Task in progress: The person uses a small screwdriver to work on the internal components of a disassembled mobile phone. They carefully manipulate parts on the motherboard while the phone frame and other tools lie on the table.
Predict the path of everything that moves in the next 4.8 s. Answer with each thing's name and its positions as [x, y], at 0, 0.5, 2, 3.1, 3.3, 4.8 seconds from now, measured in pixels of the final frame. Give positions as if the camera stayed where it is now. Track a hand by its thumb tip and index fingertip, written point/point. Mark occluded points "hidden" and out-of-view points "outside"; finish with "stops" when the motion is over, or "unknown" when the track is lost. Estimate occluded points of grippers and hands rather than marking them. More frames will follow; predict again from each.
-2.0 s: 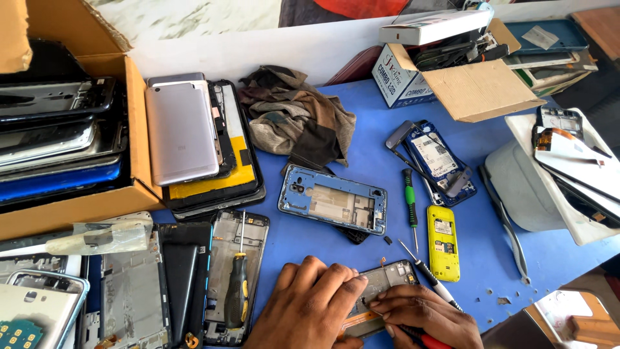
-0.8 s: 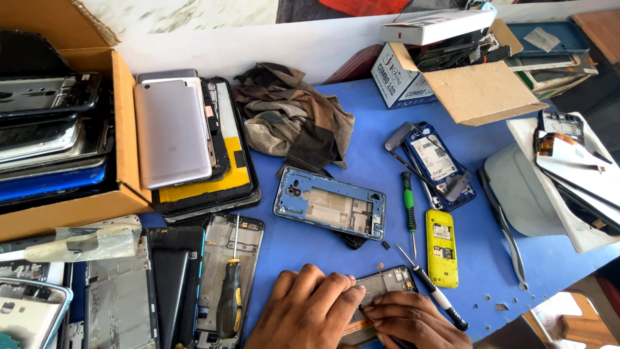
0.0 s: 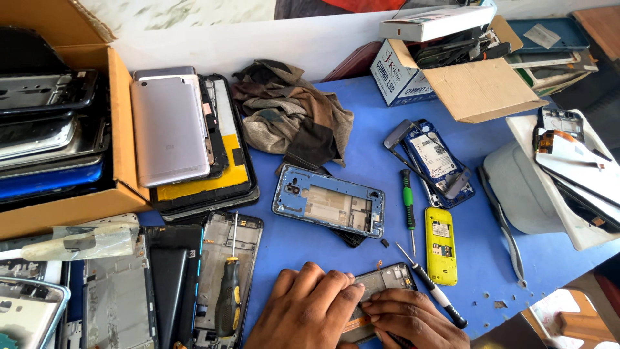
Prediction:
red and black screwdriver: [402, 342] [402, 343] hidden hidden hidden [417, 340]
right hand: [369, 322]/[379, 320] [367, 321]/[377, 318] [367, 321]/[377, 318] [366, 318]/[375, 315] [365, 320]/[377, 316] [385, 327]/[393, 320]

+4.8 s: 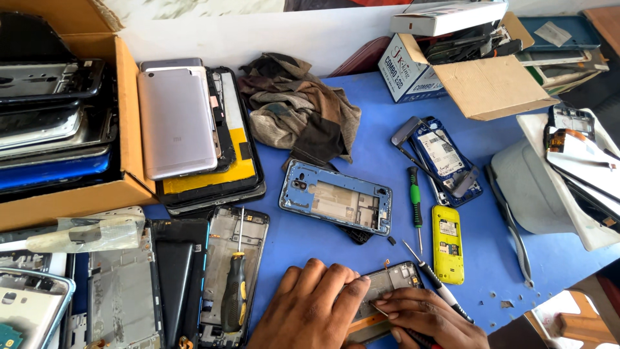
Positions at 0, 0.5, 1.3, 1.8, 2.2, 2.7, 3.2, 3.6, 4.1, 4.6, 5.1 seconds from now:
red and black screwdriver: [422, 338] outside [494, 340] [503, 344] [496, 348] outside [444, 342] [430, 338] [431, 334] hidden hidden
gray phone chassis with orange flex cable: [375, 299] [373, 300] [392, 324] [392, 324] [392, 324] [383, 303] [381, 306] stops
left hand: [355, 311]/[355, 283] outside/[369, 308] outside outside outside outside/[337, 305] [343, 337]/[334, 311] [336, 321]/[339, 311] [339, 324]/[340, 316] [333, 318]/[330, 308] [334, 319]/[331, 308]
right hand: [390, 324]/[398, 317] [410, 343]/[415, 331] [463, 344]/[443, 335] outside/[454, 338] outside/[445, 332] [404, 337]/[413, 324] [396, 328]/[403, 318] [392, 326]/[402, 318] [400, 327]/[409, 320] stops

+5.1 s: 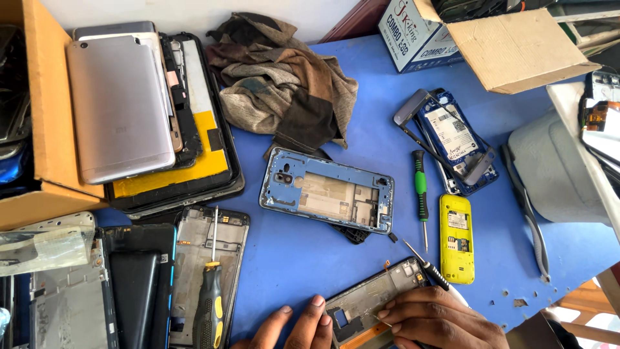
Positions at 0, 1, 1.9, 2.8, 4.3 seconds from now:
left hand: [320, 319]/[317, 309] [322, 327]/[323, 319] [319, 325]/[321, 320] stops

